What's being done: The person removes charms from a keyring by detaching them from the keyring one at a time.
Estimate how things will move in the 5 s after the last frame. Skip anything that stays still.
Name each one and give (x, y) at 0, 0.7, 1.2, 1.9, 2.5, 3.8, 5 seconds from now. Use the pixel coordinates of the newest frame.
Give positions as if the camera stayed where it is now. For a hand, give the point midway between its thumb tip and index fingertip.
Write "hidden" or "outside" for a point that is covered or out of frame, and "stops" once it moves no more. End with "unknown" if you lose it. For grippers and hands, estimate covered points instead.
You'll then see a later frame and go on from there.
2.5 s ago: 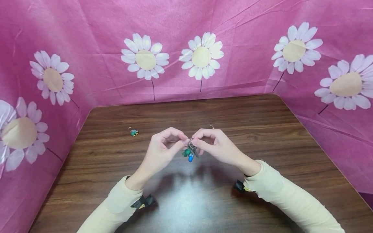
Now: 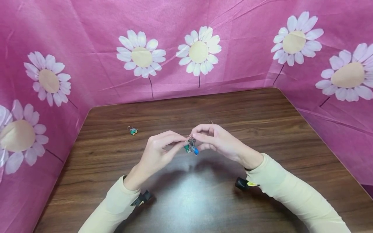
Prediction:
keyring with silver key: (192, 140) (192, 143) (192, 143) (193, 143) (190, 142) (194, 144) (193, 148)
blue charm: (196, 151) (190, 151) (188, 149) (191, 149) (190, 151) (191, 151) (190, 155)
green charm: (188, 148) (188, 157) (185, 157) (189, 155) (187, 155) (187, 157) (188, 159)
left hand: (191, 143) (189, 144) (191, 144) (192, 148) (191, 147) (192, 151) (191, 153)
right hand: (194, 138) (194, 140) (194, 139) (194, 138) (192, 138) (194, 141) (193, 145)

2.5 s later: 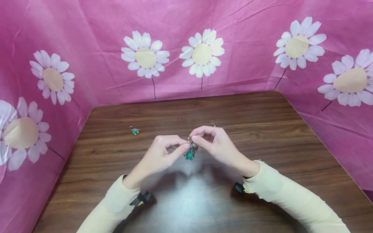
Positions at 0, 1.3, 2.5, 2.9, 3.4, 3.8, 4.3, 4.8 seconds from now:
blue charm: (193, 151) (194, 152) (193, 156) (195, 153) (198, 158) stops
right hand: (195, 139) (197, 141) (195, 146) (195, 145) (199, 140) (197, 146) (202, 151) (201, 152)

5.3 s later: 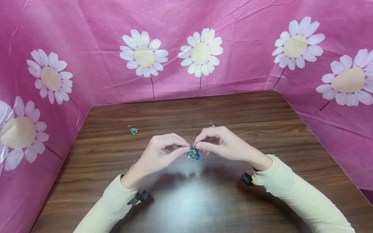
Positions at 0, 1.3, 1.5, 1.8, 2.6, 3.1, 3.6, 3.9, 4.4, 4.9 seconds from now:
blue charm: (198, 157) (195, 155) (197, 154) (189, 152) (193, 153) (193, 158) (190, 154) (193, 156) (191, 159) (193, 160)
green charm: (190, 153) (186, 153) (189, 149) hidden hidden hidden (183, 155) (184, 156) stops
left hand: (192, 151) (190, 143) (188, 142) (194, 145) (192, 152) (192, 158) (189, 147) (192, 147) (191, 146) (192, 150)

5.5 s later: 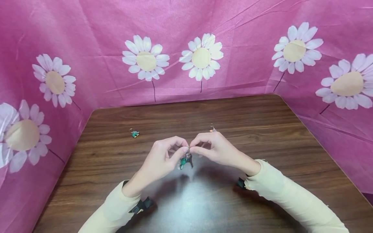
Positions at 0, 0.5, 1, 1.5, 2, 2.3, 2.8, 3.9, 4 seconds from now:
keyring with silver key: (190, 157) (187, 148) (187, 147) (187, 147) (189, 147) stops
blue charm: (185, 161) (188, 157) (190, 153) (188, 153) (189, 155) (189, 155) (189, 154) (194, 161) (192, 157)
green charm: (182, 163) (183, 157) (185, 157) (183, 156) (185, 156) (184, 156) (184, 157) (185, 160) (183, 157)
left hand: (191, 151) (189, 143) (188, 146) (184, 146) (183, 145) (185, 147) stops

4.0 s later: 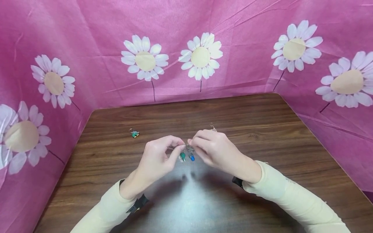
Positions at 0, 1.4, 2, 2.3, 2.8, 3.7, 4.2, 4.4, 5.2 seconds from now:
blue charm: (192, 157) (185, 153) (188, 154) (189, 154) (191, 164) (193, 160) (191, 156) (196, 151) (196, 153)
green charm: (182, 157) (180, 151) (183, 156) (184, 151) (187, 157) (183, 160) (183, 154) (186, 156) (192, 150)
left hand: (187, 147) (183, 140) (188, 143) (188, 145) (191, 151) (189, 149) (188, 144) (189, 146) (191, 150)
right hand: (195, 147) (192, 147) (194, 141) (195, 144) (200, 154) (194, 148) (195, 144) stops

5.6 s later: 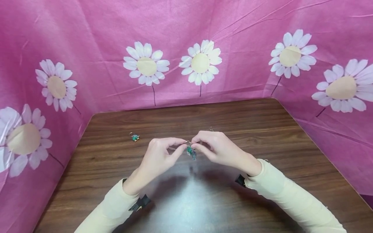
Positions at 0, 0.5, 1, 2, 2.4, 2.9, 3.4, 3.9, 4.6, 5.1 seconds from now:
keyring with silver key: (191, 144) (191, 144) (193, 148) (190, 145) (193, 146) (191, 149) (197, 154) (204, 143) (228, 133) (227, 133)
blue charm: (194, 155) (196, 163) (187, 191) stops
green charm: (190, 151) (190, 151) (189, 154) (183, 154) (187, 157) (185, 158) (186, 160) (176, 159) (137, 156) (132, 149)
left hand: (190, 146) (190, 147) (193, 146) (190, 145) (192, 147) (192, 149) (193, 150) (180, 150) (136, 146) (127, 141)
right hand: (196, 149) (196, 148) (196, 149) (194, 149) (196, 146) (194, 153) (196, 155) (205, 141) (232, 130) (230, 130)

